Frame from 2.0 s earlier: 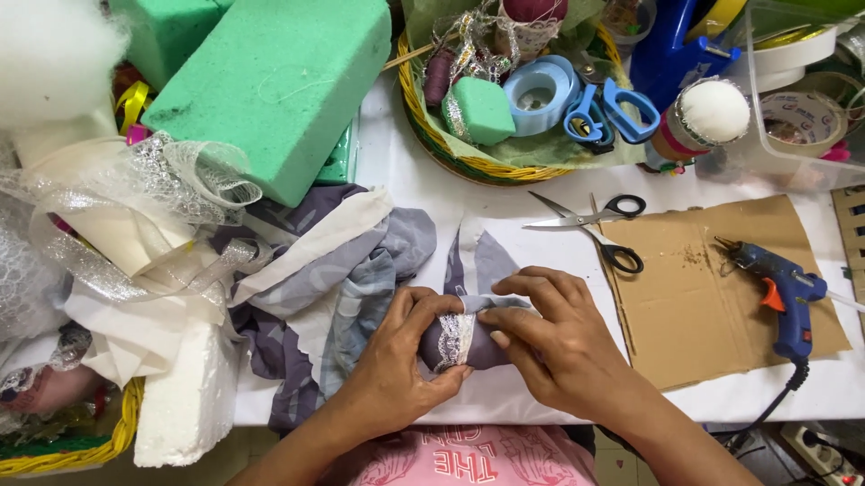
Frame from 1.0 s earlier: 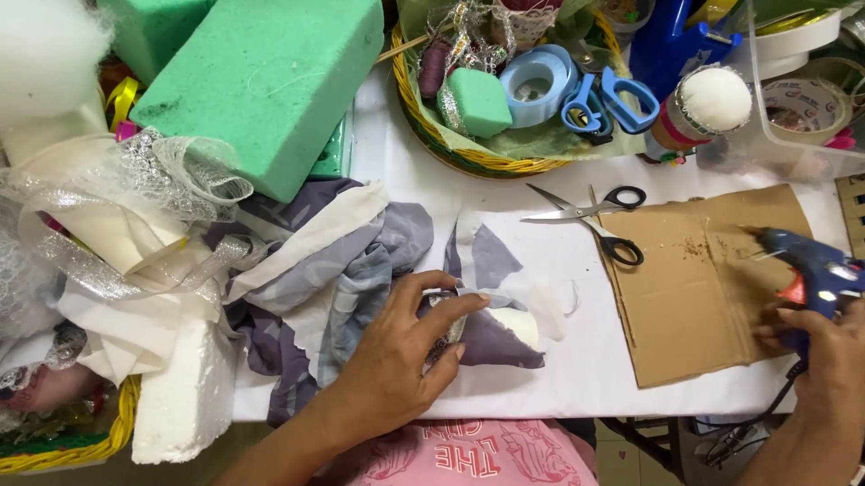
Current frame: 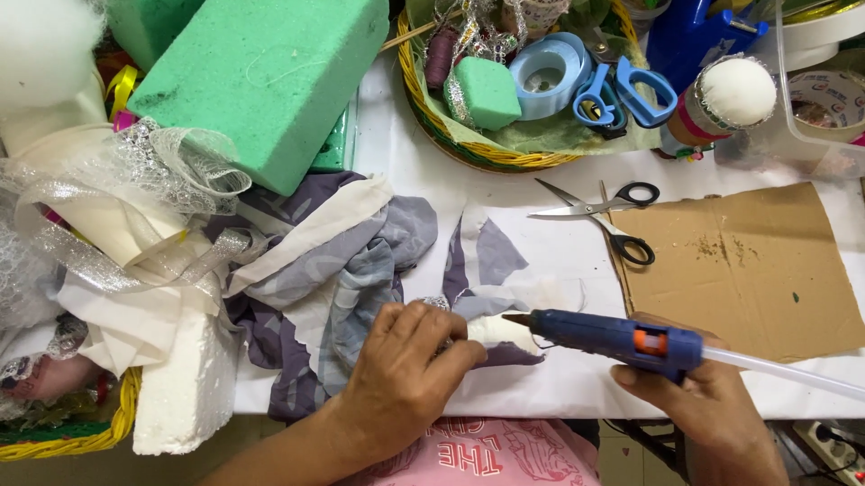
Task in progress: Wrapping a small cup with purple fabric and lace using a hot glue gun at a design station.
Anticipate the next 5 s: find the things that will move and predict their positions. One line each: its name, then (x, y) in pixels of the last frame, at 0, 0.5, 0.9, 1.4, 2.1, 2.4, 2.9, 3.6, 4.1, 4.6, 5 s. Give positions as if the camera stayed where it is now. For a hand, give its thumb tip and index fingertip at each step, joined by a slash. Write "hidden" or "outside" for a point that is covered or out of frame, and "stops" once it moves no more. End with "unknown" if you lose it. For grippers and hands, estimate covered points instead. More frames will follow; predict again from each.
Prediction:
cup wrapped in purple fabric and lace: (487, 337) (470, 338) (475, 335) (476, 332) (478, 330) (470, 332) (465, 335) (470, 336) (471, 333) (479, 328) (479, 338)
blue hot glue gun: (629, 342) (580, 351) (584, 335) (580, 331) (613, 295) (579, 334) (555, 330) (555, 303) (589, 341) (823, 276) (800, 279)
left hand: (470, 338)/(471, 350) (462, 349)/(471, 360) (463, 341)/(462, 349) (475, 356)/(446, 314) (454, 357)/(440, 320) (444, 358)/(439, 312) (444, 359)/(438, 317) (444, 361)/(440, 320) (445, 360)/(438, 314) (449, 366)/(443, 299) (452, 378)/(441, 303)
right hand: (617, 372)/(623, 341) (577, 375)/(621, 383) (585, 364)/(611, 376) (583, 362)/(584, 358) (606, 334)/(606, 307) (588, 364)/(590, 337) (572, 359)/(568, 350) (575, 337)/(572, 336) (604, 372)/(612, 376) (813, 298)/(814, 305) (705, 267)/(712, 243)

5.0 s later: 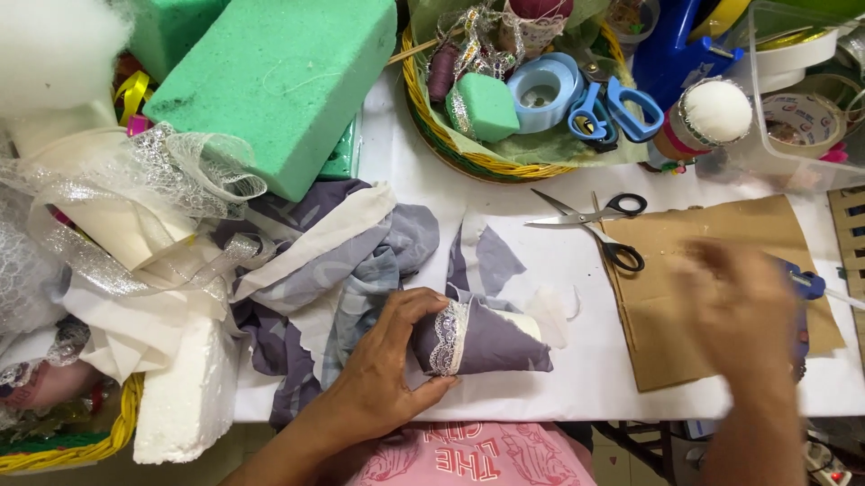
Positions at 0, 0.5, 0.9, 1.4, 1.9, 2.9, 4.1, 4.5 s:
cup wrapped in purple fabric and lace: (481, 339) (476, 349) (481, 348) (478, 356) (471, 362) (470, 357) (474, 339) (474, 331)
left hand: (454, 379)/(445, 304) (449, 391)/(440, 308) (452, 390)/(443, 306) (451, 393)/(451, 316) (444, 395)/(447, 322) (447, 395)/(457, 323) (470, 383)/(455, 307) (470, 370)/(446, 298)
right hand: (690, 271)/(695, 249) (490, 233)/(492, 228) (542, 187)/(544, 178) (512, 265)/(486, 228) (498, 258)/(494, 259) (525, 265)/(528, 273) (501, 364)/(497, 353) (485, 363)/(481, 340)

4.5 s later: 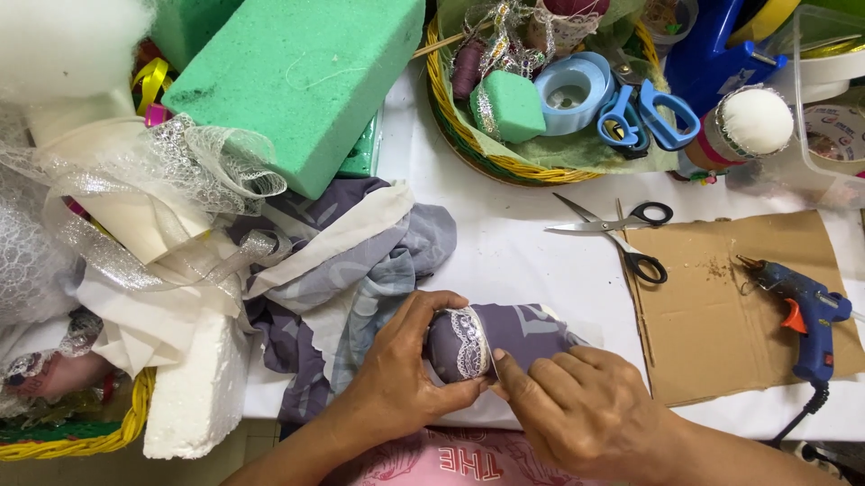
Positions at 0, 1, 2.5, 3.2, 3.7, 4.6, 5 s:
cup wrapped in purple fabric and lace: (492, 343) (450, 297) (462, 283) (480, 278) (473, 267) (514, 277) (517, 294)
left hand: (486, 383)/(464, 307) (448, 346)/(417, 286) (438, 281)/(415, 282) (472, 302)/(465, 266) (477, 287)/(455, 250) (506, 307)/(510, 261) (506, 330)/(512, 255)
right hand: (504, 378)/(500, 354) (497, 356)/(473, 328) (522, 255)/(516, 221) (531, 263)/(513, 216) (521, 282)/(521, 267) (605, 331)/(610, 333) (596, 323)/(606, 303)

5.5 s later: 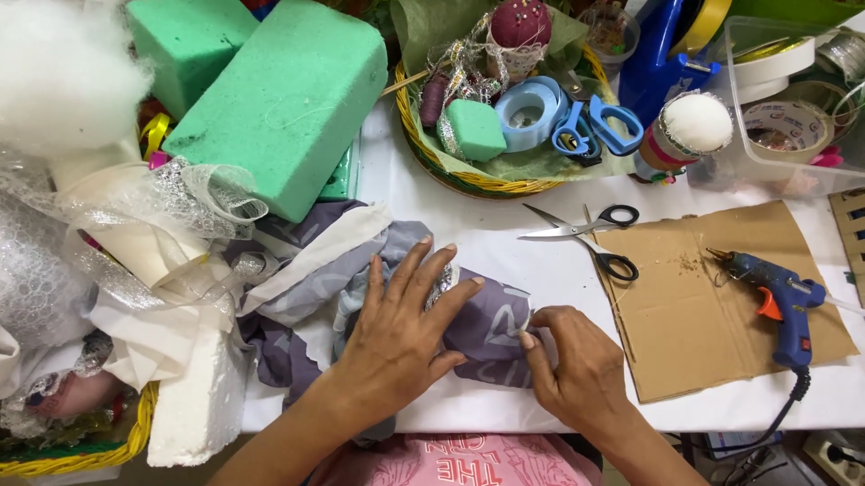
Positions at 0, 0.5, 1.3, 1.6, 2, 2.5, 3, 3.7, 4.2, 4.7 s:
cup wrapped in purple fabric and lace: (476, 319) (473, 316) (482, 280) (479, 280) (477, 278) (461, 265) (454, 267) (466, 326) (473, 319) (471, 311)
left hand: (461, 361)/(475, 285) (460, 369)/(466, 319) (456, 301)/(433, 227) (470, 293)/(439, 225) (465, 305)/(438, 225) (425, 256)/(418, 217) (426, 254)/(419, 237) (439, 281)/(441, 261) (442, 300)/(460, 264) (448, 343)/(459, 259)
right hand: (530, 331)/(535, 323) (528, 321)/(531, 296) (553, 306)/(564, 292) (540, 310)/(541, 297) (540, 303)/(545, 287) (535, 307)/(543, 283) (508, 330)/(509, 325) (603, 215)/(600, 218) (579, 202)/(567, 202) (581, 238)/(566, 241)

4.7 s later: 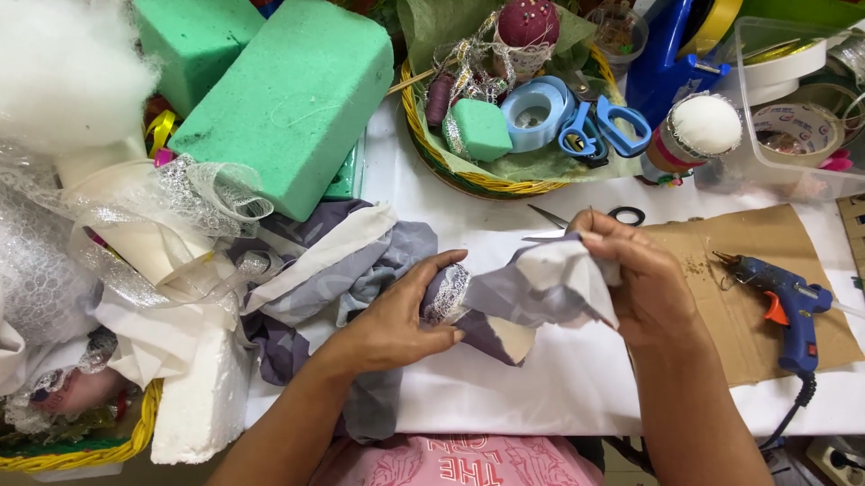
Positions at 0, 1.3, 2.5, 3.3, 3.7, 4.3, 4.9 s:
cup wrapped in purple fabric and lace: (476, 313) (474, 306) (460, 312) (505, 225) (451, 191) (436, 186) (420, 199)
left hand: (452, 344)/(464, 260) (452, 328)/(459, 263) (442, 342)/(454, 278) (479, 213)/(511, 196) (452, 198)/(438, 150) (424, 184)/(422, 151) (381, 156)/(423, 169)
right hand: (589, 241)/(573, 244) (517, 320)/(503, 269) (458, 352)/(465, 268) (568, 183)/(510, 153) (552, 237)/(554, 173) (541, 224)/(520, 193) (587, 181)/(555, 160)

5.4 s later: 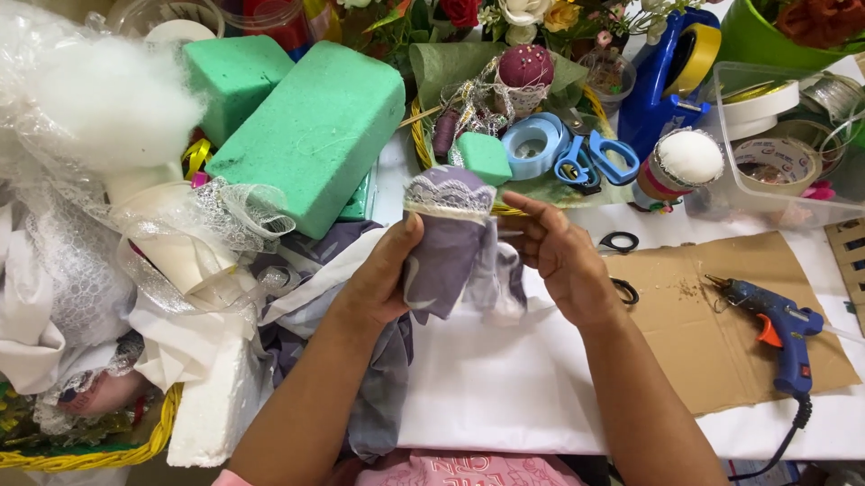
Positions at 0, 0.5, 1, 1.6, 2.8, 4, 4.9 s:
left hand: (420, 207)/(462, 214) (444, 219)/(471, 221) (461, 233)/(458, 206) (483, 261)/(451, 198) (461, 262)/(456, 211) (457, 255)/(449, 204) (480, 268)/(457, 201)
right hand: (552, 213)/(508, 189) (513, 257)/(489, 247) (514, 272)/(497, 240) (517, 271)/(496, 231) (517, 270)/(496, 227) (522, 267)/(501, 254) (506, 275)/(489, 254)

